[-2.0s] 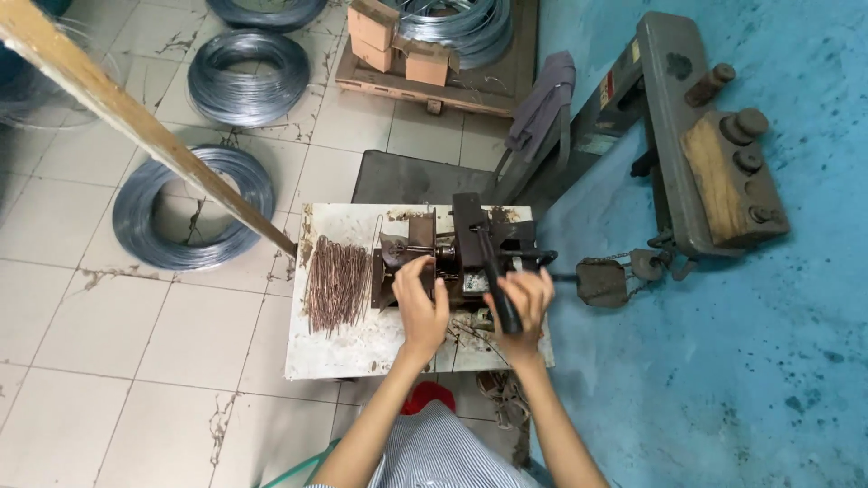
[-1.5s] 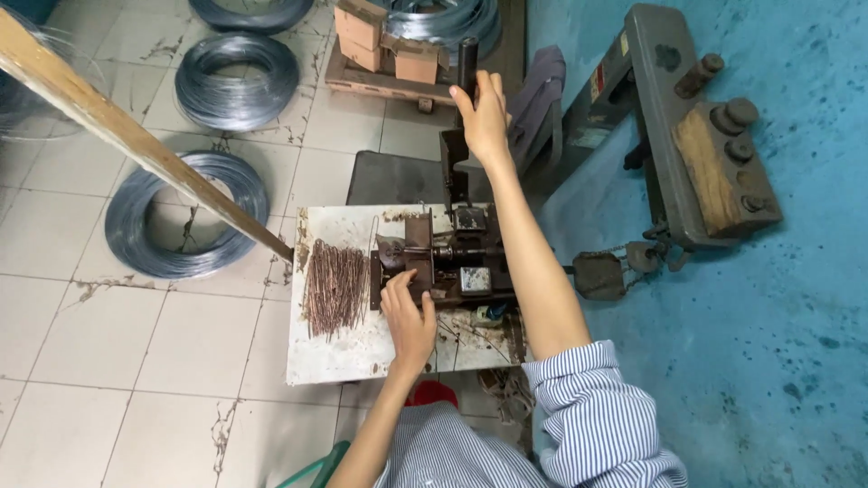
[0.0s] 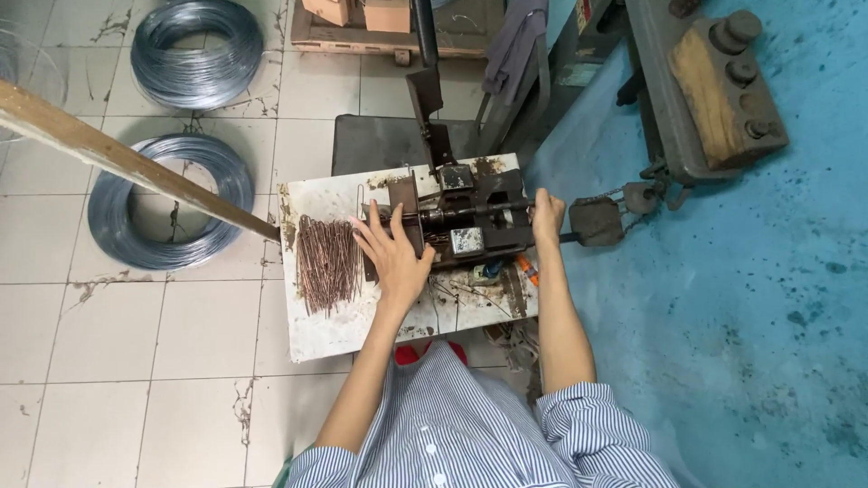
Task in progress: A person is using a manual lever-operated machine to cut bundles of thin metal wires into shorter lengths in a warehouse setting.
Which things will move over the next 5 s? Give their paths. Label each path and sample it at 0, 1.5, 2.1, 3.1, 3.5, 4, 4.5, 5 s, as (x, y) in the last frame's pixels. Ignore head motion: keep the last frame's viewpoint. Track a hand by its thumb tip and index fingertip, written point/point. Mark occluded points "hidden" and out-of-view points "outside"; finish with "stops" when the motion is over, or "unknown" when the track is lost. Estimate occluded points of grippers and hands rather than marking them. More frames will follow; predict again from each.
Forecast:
short copper wire piece: (410, 214) (425, 206) (430, 196) (343, 275) (346, 274) hidden hidden hidden
short copper wire piece: hidden hidden hidden hidden (314, 271) (316, 264) (394, 219) (424, 214)
left hand: (427, 250)/(400, 206) (428, 250)/(386, 212) (425, 246)/(380, 213) (326, 272)/(316, 274) (326, 270)/(321, 271) (313, 252)/(309, 251) (386, 224)/(382, 222) (384, 238)/(370, 222)
right hand: (541, 195)/(535, 208) (431, 221)/(434, 218) (445, 209)/(435, 201) (347, 297)/(342, 287) (358, 291)/(354, 287) (348, 286)/(335, 275) (404, 235)/(399, 231) (473, 210)/(469, 209)

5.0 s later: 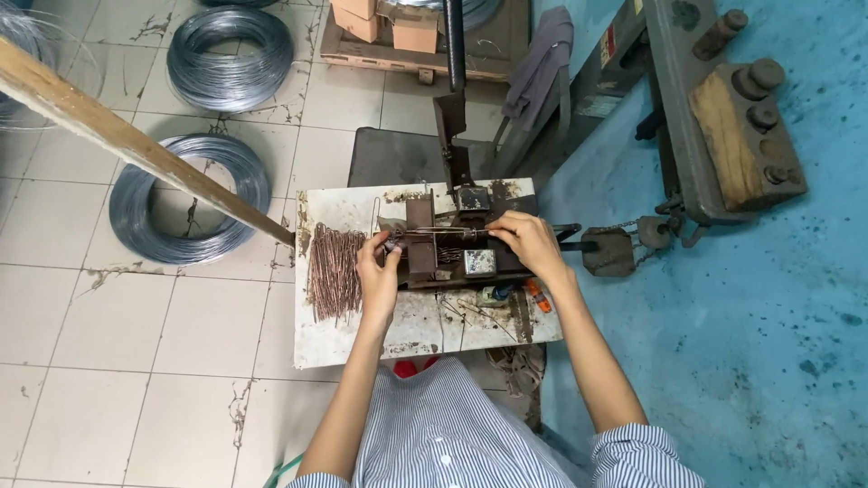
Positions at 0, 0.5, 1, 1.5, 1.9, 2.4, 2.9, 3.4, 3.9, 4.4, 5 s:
short copper wire piece: (442, 232) (444, 232) (439, 231) (442, 231) (443, 233) (444, 234) (438, 242) (435, 250) (434, 250) (433, 237) (431, 238)
left hand: (401, 252)/(389, 235) (405, 253)/(398, 235) (411, 258)/(406, 236) (405, 256)/(400, 231) (418, 264)/(426, 233) (418, 267)/(428, 234) (417, 265)/(427, 235) (422, 264)/(429, 237) (446, 264)/(428, 234) (435, 280)/(438, 234) (440, 279)/(440, 238)
right hand: (490, 231)/(487, 230) (486, 226)/(490, 226) (479, 233)/(480, 230) (483, 227)/(487, 227) (478, 237)/(481, 238) (470, 244)/(476, 243) (461, 275)/(454, 266) (437, 307)/(436, 275) (445, 312)/(445, 280) (544, 261)/(562, 249) (548, 223)/(568, 222)

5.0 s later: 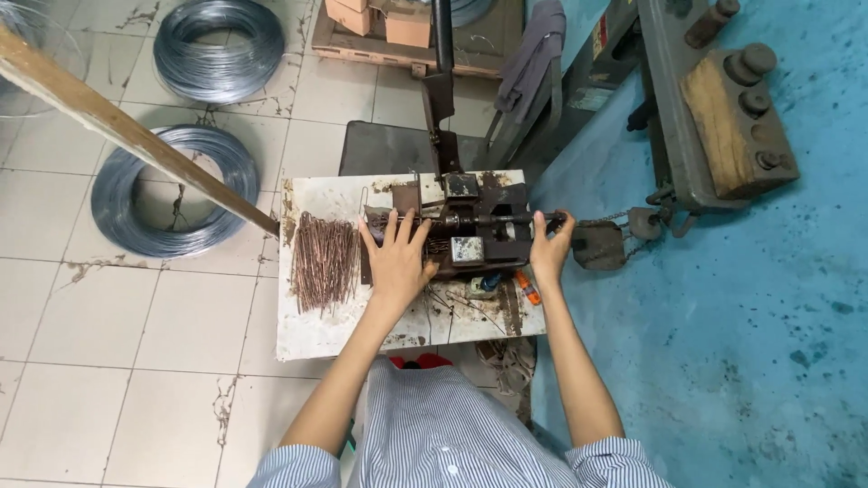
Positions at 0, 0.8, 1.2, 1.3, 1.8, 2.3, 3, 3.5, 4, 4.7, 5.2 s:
black metal crank handle: (557, 221) (556, 221) (556, 221) (555, 221) (555, 224) (557, 223) (557, 222) (557, 222) (543, 226) (552, 169) (544, 219)
left hand: (428, 266)/(428, 225) (430, 265)/(429, 223) (428, 265)/(429, 226) (429, 264)/(429, 225) (428, 262)/(429, 225) (422, 259)/(429, 225) (426, 257)/(428, 225) (426, 257)/(429, 226) (429, 258)/(411, 207) stops
right hand: (539, 212)/(559, 212) (546, 212)/(557, 214) (545, 212)/(557, 216) (545, 212)/(557, 215) (547, 212)/(555, 214) (545, 214)/(564, 220) (546, 214)/(560, 222) (548, 214)/(556, 223) (548, 206)/(550, 239) (536, 210)/(544, 183) (536, 211)/(537, 221)

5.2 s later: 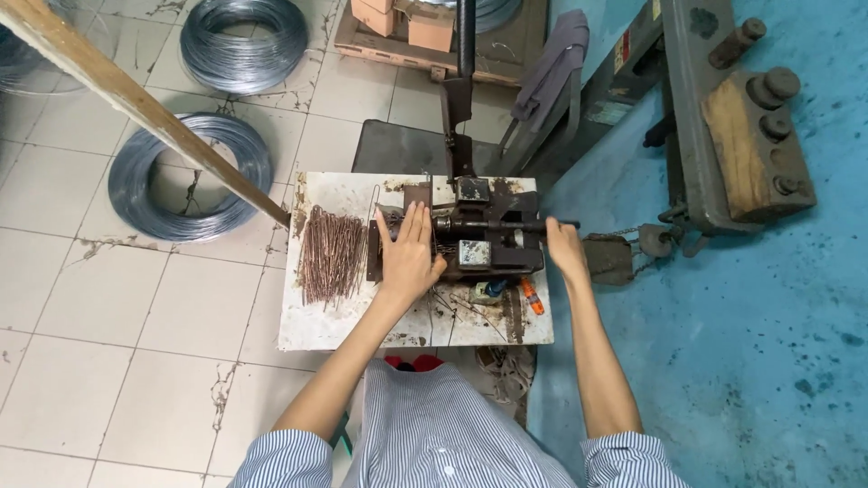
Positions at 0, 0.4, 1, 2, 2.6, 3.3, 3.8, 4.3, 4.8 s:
black-handled clamp lever: (464, 75) (464, 75) (468, 82) (485, 269) (487, 263) (485, 257) (485, 255) (486, 248) (483, 244)
black metal crank handle: (556, 228) (554, 227) (555, 237) (552, 238) (557, 234) (557, 268) (578, 195) (554, 232) (566, 263)
left hand: (439, 258)/(429, 210) (441, 246)/(428, 211) (477, 115)/(450, 83) (503, 324)/(516, 313) (548, 334)/(520, 324) (544, 326)/(531, 310) (545, 329)/(536, 312) (542, 314)/(532, 298) (540, 318)/(528, 298)
right hand: (549, 220)/(548, 230) (554, 217)/(560, 218) (549, 217)/(546, 218) (550, 218)/(543, 221) (576, 215)/(567, 221) (571, 312)/(569, 302) (617, 155)/(635, 153) (550, 248)/(542, 232) (600, 309)/(593, 298)

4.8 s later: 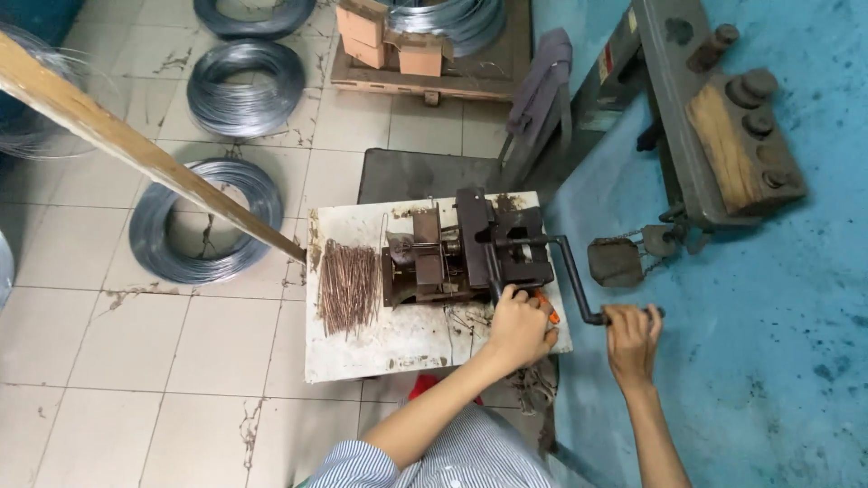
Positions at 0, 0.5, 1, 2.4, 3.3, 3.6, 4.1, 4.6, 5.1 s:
black metal crank handle: (575, 279) (575, 203) (558, 255) (565, 245) (602, 234) (570, 198) (557, 211) (568, 265) (594, 245)
left hand: (555, 336)/(541, 317) (559, 334)/(547, 317) (557, 327)/(548, 312) (556, 333)/(545, 321) (566, 328)/(578, 275) (564, 328)/(575, 275) (559, 325)/(568, 273) (560, 321)/(566, 270) (563, 328)/(570, 279)
right hand: (614, 321)/(606, 312) (599, 176)/(614, 138) (564, 295)/(556, 275) (562, 260)/(547, 236) (658, 229)/(655, 221) (611, 159)/(606, 145) (578, 215)/(568, 167) (580, 311)/(574, 298) (652, 225)/(659, 232)

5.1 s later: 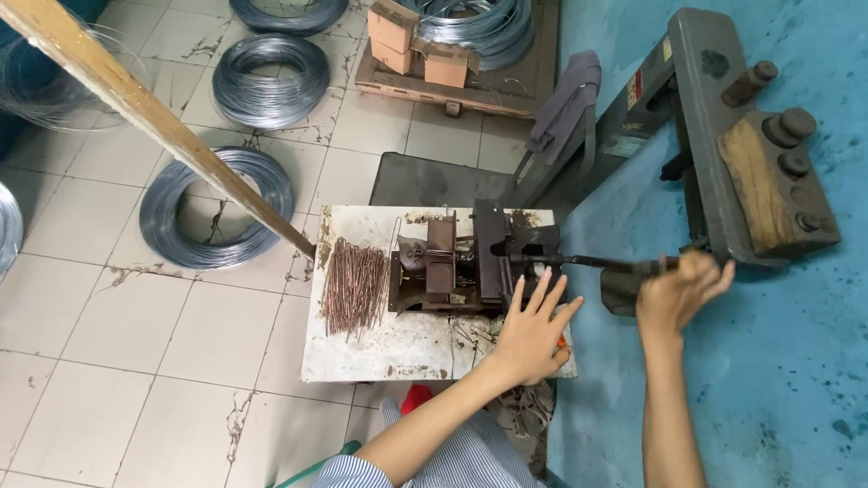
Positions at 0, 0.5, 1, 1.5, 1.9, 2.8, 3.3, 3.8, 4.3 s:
black-handled clamp lever: (506, 279) (503, 276) (507, 279) (509, 293) (520, 224) (484, 116) stops
black metal crank handle: (606, 264) (569, 223) (571, 277) (581, 273) stops
left hand: (567, 347)/(579, 298) (568, 343)/(574, 300) (567, 337)/(570, 305) (484, 282)/(490, 269) (444, 255)/(443, 238) (460, 280)/(429, 242) (462, 288)/(429, 239) (394, 269)/(446, 254) (436, 276)/(433, 264)
right hand: (666, 249)/(673, 257) (593, 213)/(589, 182) (575, 331)/(576, 307) (503, 360)/(529, 330) (517, 217)/(537, 200) (559, 189)/(560, 188) (567, 249)/(557, 257) stops

